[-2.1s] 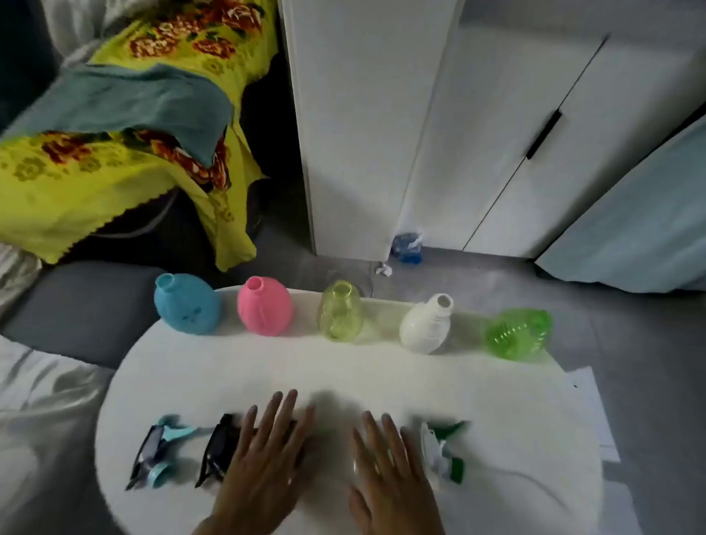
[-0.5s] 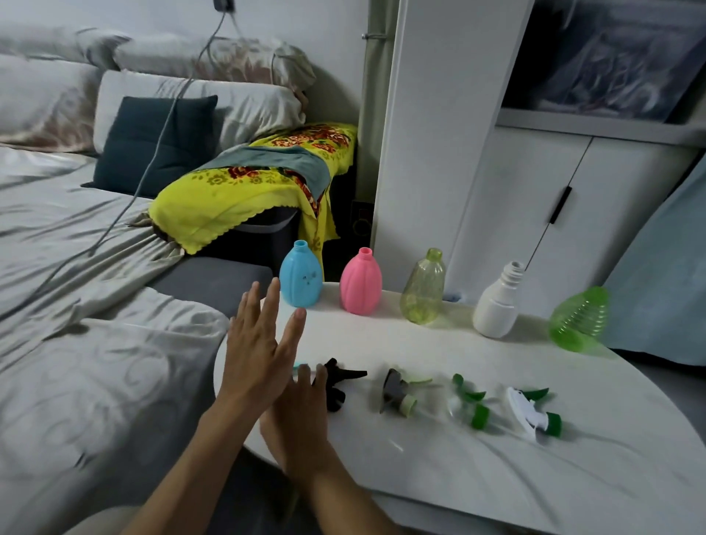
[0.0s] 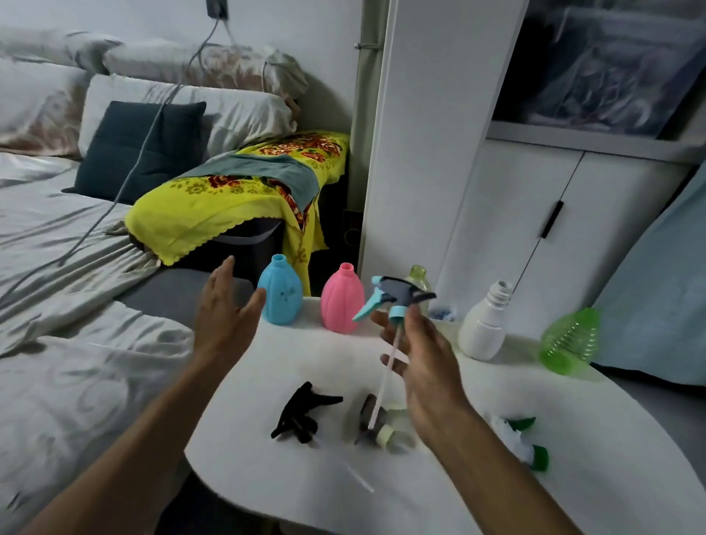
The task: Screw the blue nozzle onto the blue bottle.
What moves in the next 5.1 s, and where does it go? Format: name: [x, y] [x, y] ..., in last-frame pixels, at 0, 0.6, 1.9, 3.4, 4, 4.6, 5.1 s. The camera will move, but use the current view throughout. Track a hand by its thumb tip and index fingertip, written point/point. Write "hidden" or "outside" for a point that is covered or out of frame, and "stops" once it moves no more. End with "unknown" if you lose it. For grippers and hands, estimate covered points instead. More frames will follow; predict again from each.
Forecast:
blue bottle: [280, 292] [279, 286] [395, 345] [397, 379] [403, 381] [398, 374] [397, 376]
blue and gray spray nozzle: [395, 296] [480, 344] [490, 332] [475, 388] [485, 381] [487, 398] [490, 376]
left hand: [265, 291]/[231, 260] [303, 295]/[268, 270] [393, 390]/[406, 315] [398, 424]/[418, 346] [412, 427]/[425, 342] [399, 420]/[419, 344] [400, 420]/[419, 342]
right hand: [411, 314]/[393, 318] [467, 359]/[458, 351] [465, 363]/[476, 338] [451, 403]/[449, 370] [464, 395]/[468, 374] [501, 387]/[457, 365] [488, 374]/[451, 412]

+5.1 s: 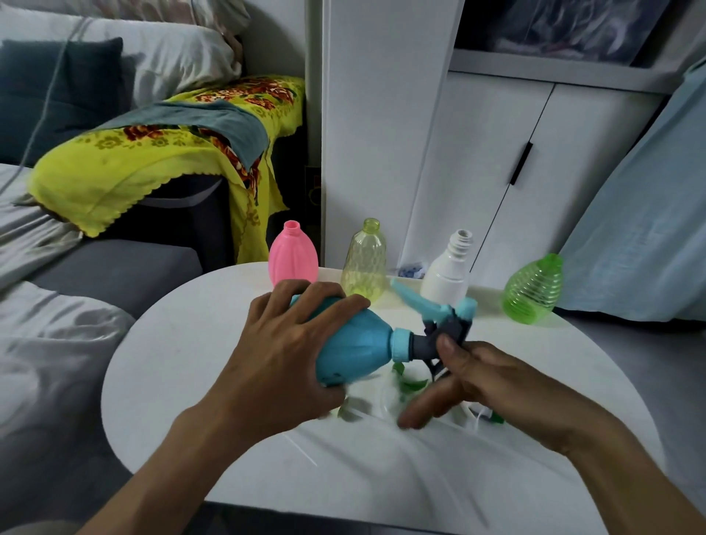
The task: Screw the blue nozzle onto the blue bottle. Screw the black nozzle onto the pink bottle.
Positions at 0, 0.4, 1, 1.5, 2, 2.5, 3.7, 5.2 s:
blue bottle: [340, 342] [340, 322] [348, 333] [387, 417] [382, 412] [402, 383] [420, 382] [226, 253]
blue and gray spray nozzle: [441, 334] [426, 321] [447, 345] [422, 273] [447, 275] [465, 265] [483, 303] [220, 198]
left hand: [343, 390]/[361, 303] [335, 365]/[348, 286] [353, 384]/[362, 300] [396, 415]/[419, 367] [380, 383]/[418, 356] [406, 405]/[424, 355] [459, 445]/[417, 338] [245, 266]/[208, 236]
right hand: [434, 334]/[398, 376] [451, 296]/[423, 424] [457, 302]/[447, 311] [439, 319]/[405, 296] [450, 315]/[409, 295] [464, 286]/[427, 279] [424, 304]/[437, 338] [306, 421]/[308, 402]

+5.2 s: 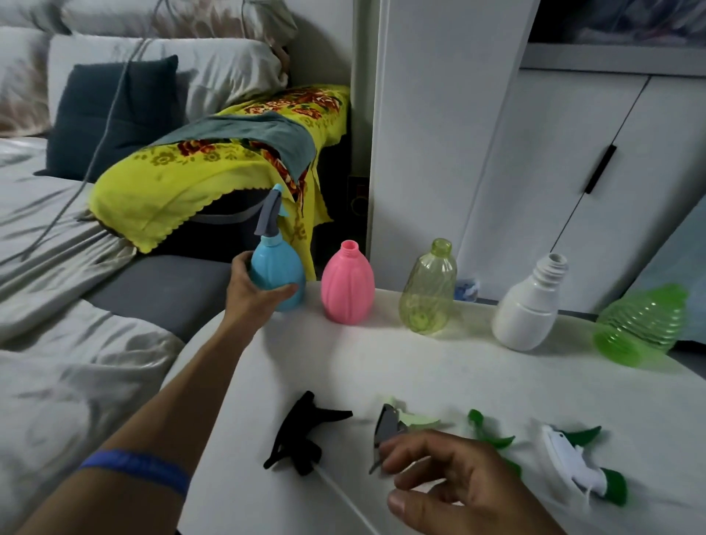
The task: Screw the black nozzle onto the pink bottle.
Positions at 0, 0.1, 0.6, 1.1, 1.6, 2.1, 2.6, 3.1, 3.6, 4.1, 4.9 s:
pink bottle: [347, 285] [347, 285] [347, 285] [360, 282] [349, 313] [348, 325] [336, 286] [384, 337] [425, 348] [419, 365] [410, 361]
black spray nozzle: [299, 431] [299, 431] [299, 431] [299, 431] [299, 431] [311, 427] [330, 436] outside [553, 315] [528, 352] [546, 341]
left hand: [296, 288]/[258, 255] [296, 289]/[259, 255] [263, 265]/[238, 258] [386, 295]/[345, 251] [360, 321]/[330, 282] [367, 342]/[327, 283] [365, 309]/[325, 251] [396, 395]/[377, 297] [434, 408]/[418, 303] [426, 425]/[421, 316] [423, 431]/[415, 311]
right hand: [388, 510]/[385, 476] [388, 512]/[385, 475] [403, 499]/[394, 465] [442, 473]/[425, 443] [348, 447]/[344, 423] [318, 479]/[304, 455] [337, 456]/[334, 415] [693, 294]/outside [536, 357]/[592, 280] [505, 385]/[520, 310] [536, 374]/[516, 322]

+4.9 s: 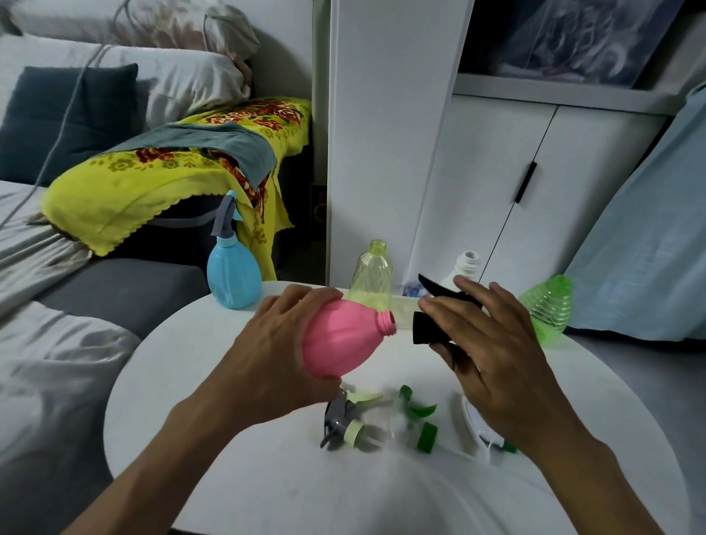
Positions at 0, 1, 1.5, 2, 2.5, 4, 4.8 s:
pink bottle: [338, 338] [358, 351] [366, 352] [365, 362] [397, 393] [428, 419] [432, 418]
black spray nozzle: [447, 318] [436, 355] [454, 385] [450, 367] [472, 297] [510, 309] [506, 314]
left hand: [347, 393]/[342, 296] [360, 406]/[365, 307] [358, 400]/[371, 312] [371, 414]/[377, 315] [414, 415]/[410, 339] [449, 426]/[441, 374] [455, 464]/[446, 370]
right hand: [435, 343]/[420, 302] [417, 372]/[405, 345] [436, 333]/[418, 352] [448, 390]/[419, 344] [466, 326]/[446, 313] [463, 309]/[490, 352] [455, 322]/[481, 356]

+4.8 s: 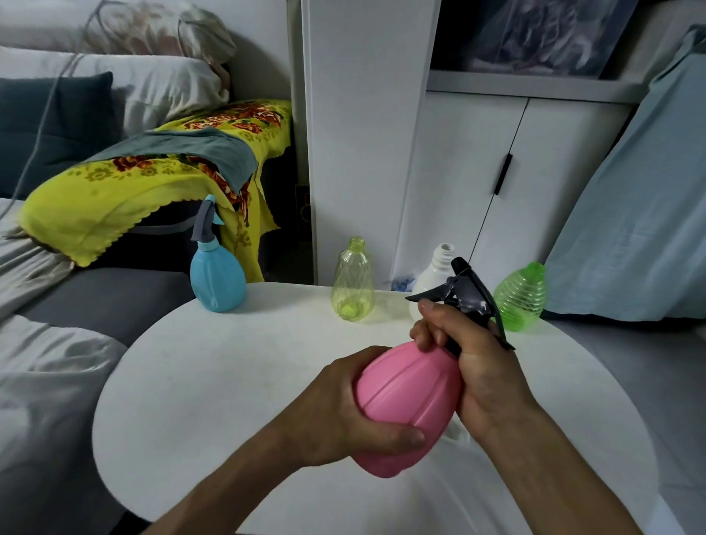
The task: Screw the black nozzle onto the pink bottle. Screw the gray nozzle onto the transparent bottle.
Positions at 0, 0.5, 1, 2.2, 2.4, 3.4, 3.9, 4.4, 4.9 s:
pink bottle: [406, 403] [406, 378] [394, 378] [291, 282] stops
black spray nozzle: [468, 300] [478, 307] [447, 304] [290, 231] stops
transparent yellowish bottle: [353, 282] [353, 282] [353, 282] [353, 282] [353, 282] [353, 282] [368, 272] [322, 306] [319, 322]
gray and pale green spray nozzle: [329, 422] [329, 422] [329, 422] [329, 422] [329, 422] [475, 243] [513, 226] [554, 241] [583, 236]
left hand: [425, 443]/[418, 357] [428, 444]/[402, 329] [433, 427]/[390, 332] [306, 291]/[274, 258] [307, 298]/[264, 262] [393, 281]/[340, 240] [390, 269]/[354, 239] [346, 340]/[321, 277] [332, 356]/[318, 293]
right hand: [421, 310]/[446, 340] [426, 297]/[431, 317] [392, 297]/[392, 311] [352, 373]/[352, 375] [335, 404]/[338, 393] [476, 271]/[475, 255] [506, 253]/[496, 237] [532, 254]/[535, 241] [554, 251]/[557, 237]

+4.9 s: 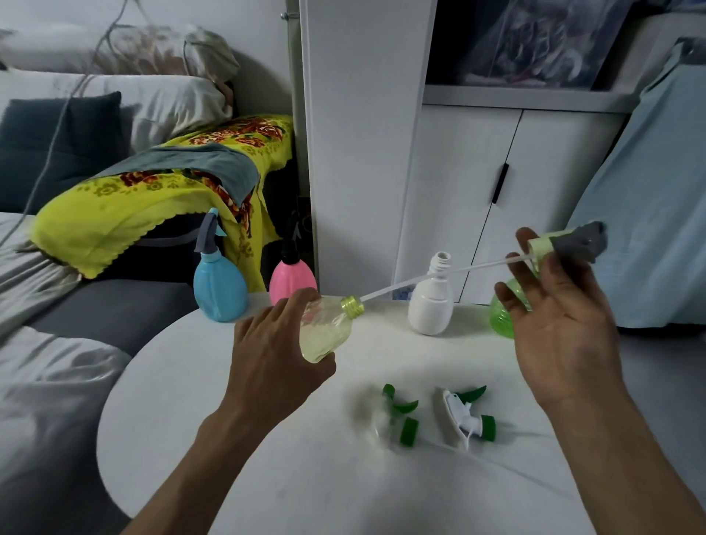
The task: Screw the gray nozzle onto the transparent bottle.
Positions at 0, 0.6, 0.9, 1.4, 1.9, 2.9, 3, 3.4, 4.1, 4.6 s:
transparent yellowish bottle: [318, 330] [340, 339] [336, 341] [331, 345] [323, 360] [316, 393] [318, 385] [322, 373] [325, 368] [328, 369]
gray and pale green spray nozzle: [574, 244] [428, 290] [415, 302] [408, 303] [402, 334] [401, 381] [397, 385] [407, 372] stops
left hand: [331, 363]/[316, 302] [352, 372]/[342, 310] [347, 375]/[337, 312] [341, 378]/[338, 313] [326, 394]/[337, 330] [327, 436]/[347, 356] [317, 425]/[342, 353] [321, 410]/[337, 342] [322, 397]/[340, 335] [323, 397]/[343, 337]
right hand: [543, 258]/[545, 245] [399, 319]/[405, 296] [388, 331]/[392, 308] [387, 325]/[427, 270] [396, 359]/[426, 297] [371, 407]/[378, 381] [369, 410]/[376, 382] [376, 383]/[384, 364] [383, 370]/[387, 340] [380, 383]/[382, 340]

